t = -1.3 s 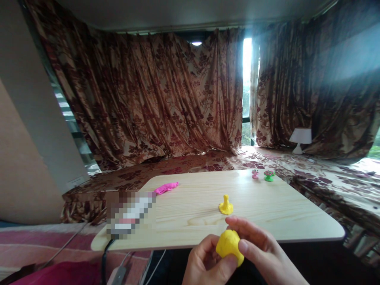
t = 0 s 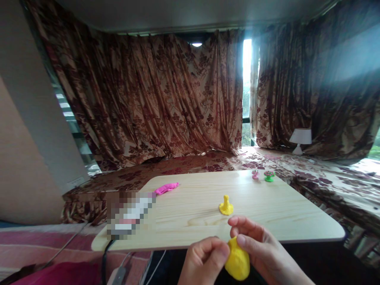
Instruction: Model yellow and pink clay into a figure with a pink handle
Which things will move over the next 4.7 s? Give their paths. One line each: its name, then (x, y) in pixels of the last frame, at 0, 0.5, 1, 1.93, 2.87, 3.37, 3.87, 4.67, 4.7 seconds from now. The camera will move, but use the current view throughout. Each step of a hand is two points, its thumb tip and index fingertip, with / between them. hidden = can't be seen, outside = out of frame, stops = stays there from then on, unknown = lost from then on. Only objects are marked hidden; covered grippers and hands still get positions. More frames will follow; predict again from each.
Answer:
yellow clay dome cap: (237, 260) (233, 253) (230, 245) (231, 247) (232, 246) (232, 245) (232, 249) (233, 258) (233, 257)
left hand: (225, 242)/(232, 262) (225, 240)/(229, 253) (222, 237)/(229, 248) (226, 242)/(233, 253) (227, 245)/(230, 252) unknown
right hand: (241, 237)/(231, 222) (237, 237)/(227, 225) (240, 245)/(227, 219) (234, 236)/(225, 227) (240, 248)/(229, 226) (243, 240)/(234, 221) (241, 240)/(232, 226) (238, 243)/(241, 256) (238, 243)/(240, 255)

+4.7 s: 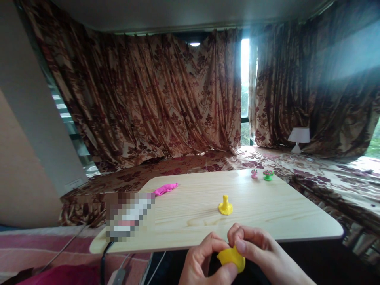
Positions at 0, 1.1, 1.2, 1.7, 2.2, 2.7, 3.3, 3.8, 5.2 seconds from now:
yellow clay dome cap: (232, 258) (225, 254) (224, 250) (223, 242) (220, 248) (224, 247) (225, 178) (227, 195) (220, 183)
left hand: (235, 267)/(236, 262) (215, 233)/(223, 228) (215, 230)/(227, 233) (227, 243)/(227, 230) (222, 244)/(222, 231) (228, 245)/(231, 234) (225, 185)/(228, 170) (225, 192)/(225, 187) (221, 186)/(218, 177)
right hand: (236, 244)/(239, 256) (233, 249)/(221, 239) (232, 246)/(222, 236) (230, 238)/(223, 233) (230, 242)/(220, 234) (233, 244)/(220, 230) (229, 181)/(227, 176) (231, 197)/(229, 192) (242, 187)/(236, 185)

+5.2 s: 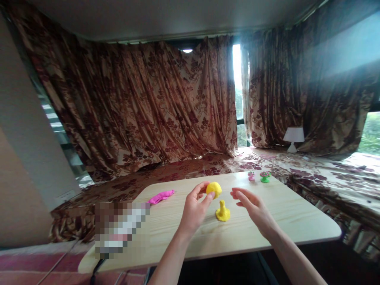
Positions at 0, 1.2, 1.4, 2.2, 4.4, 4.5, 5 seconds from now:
yellow clay dome cap: (214, 189) (224, 260) (222, 251) (222, 240) (218, 254) (218, 258) (220, 249)
left hand: (215, 193)/(212, 183) (213, 257)/(228, 262) unknown
right hand: (237, 193)/(231, 190) (239, 252)/(234, 262) (236, 244)/(229, 255) (228, 241)/(222, 229) (227, 250)/(213, 245) (227, 252)/(212, 253) (224, 246)/(218, 246)

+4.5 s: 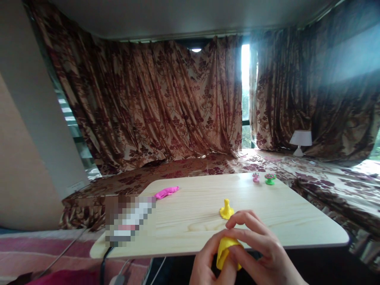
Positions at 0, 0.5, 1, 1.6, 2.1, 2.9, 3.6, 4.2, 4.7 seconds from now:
yellow clay dome cap: (228, 250) (229, 242) (226, 242) (225, 240) (227, 247) (220, 249) (221, 246) (223, 249) (224, 248)
left hand: (237, 248)/(234, 230) (232, 245)/(230, 229) (229, 242)/(230, 229) (228, 239)/(228, 225) (230, 246)/(230, 237) (231, 247)/(231, 238) (226, 245)/(225, 233) (229, 246)/(228, 232) (230, 249)/(231, 236)
right hand: (236, 245)/(223, 244) (233, 240)/(227, 239) (233, 239)/(223, 233) (233, 239)/(221, 232) (237, 246)/(222, 236) (231, 247)/(221, 243) (229, 244)/(221, 231) (232, 244)/(223, 236) (232, 246)/(220, 238)

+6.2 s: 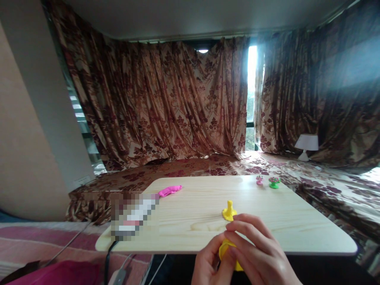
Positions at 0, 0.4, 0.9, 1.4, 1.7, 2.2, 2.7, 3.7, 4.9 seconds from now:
yellow clay dome cap: (229, 253) (231, 255) (233, 249) (232, 251) (230, 251) (233, 249) (235, 250) (233, 254) (199, 205)
left hand: (238, 248)/(241, 236) (239, 246)/(240, 235) (236, 243)/(237, 235) (237, 246)/(236, 237) (237, 249)/(236, 235) (237, 246)/(236, 232) (237, 247)/(238, 234) (239, 248)/(241, 240) (203, 207)/(201, 197)
right hand: (237, 247)/(224, 238) (239, 246)/(224, 237) (242, 245)/(226, 234) (240, 247)/(226, 235) (239, 249)/(225, 236) (239, 247)/(228, 232) (239, 247)/(226, 235) (238, 247)/(224, 240) (243, 232)/(236, 221)

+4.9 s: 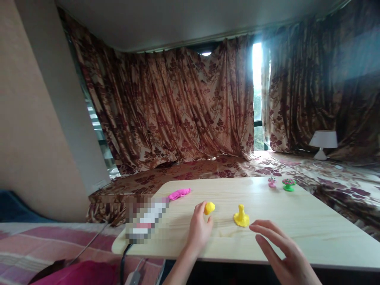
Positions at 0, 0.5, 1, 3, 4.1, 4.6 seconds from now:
long pink clay lump: (179, 194) (174, 192) (193, 182) (185, 189) stops
small pink clay piece: hidden hidden hidden (243, 233) (231, 236) (229, 239)
left hand: (213, 210)/(210, 200) (194, 193)/(194, 187) (190, 178)/(192, 175) (211, 198)/(213, 199) (232, 226)/(238, 239) (229, 226)/(235, 245)

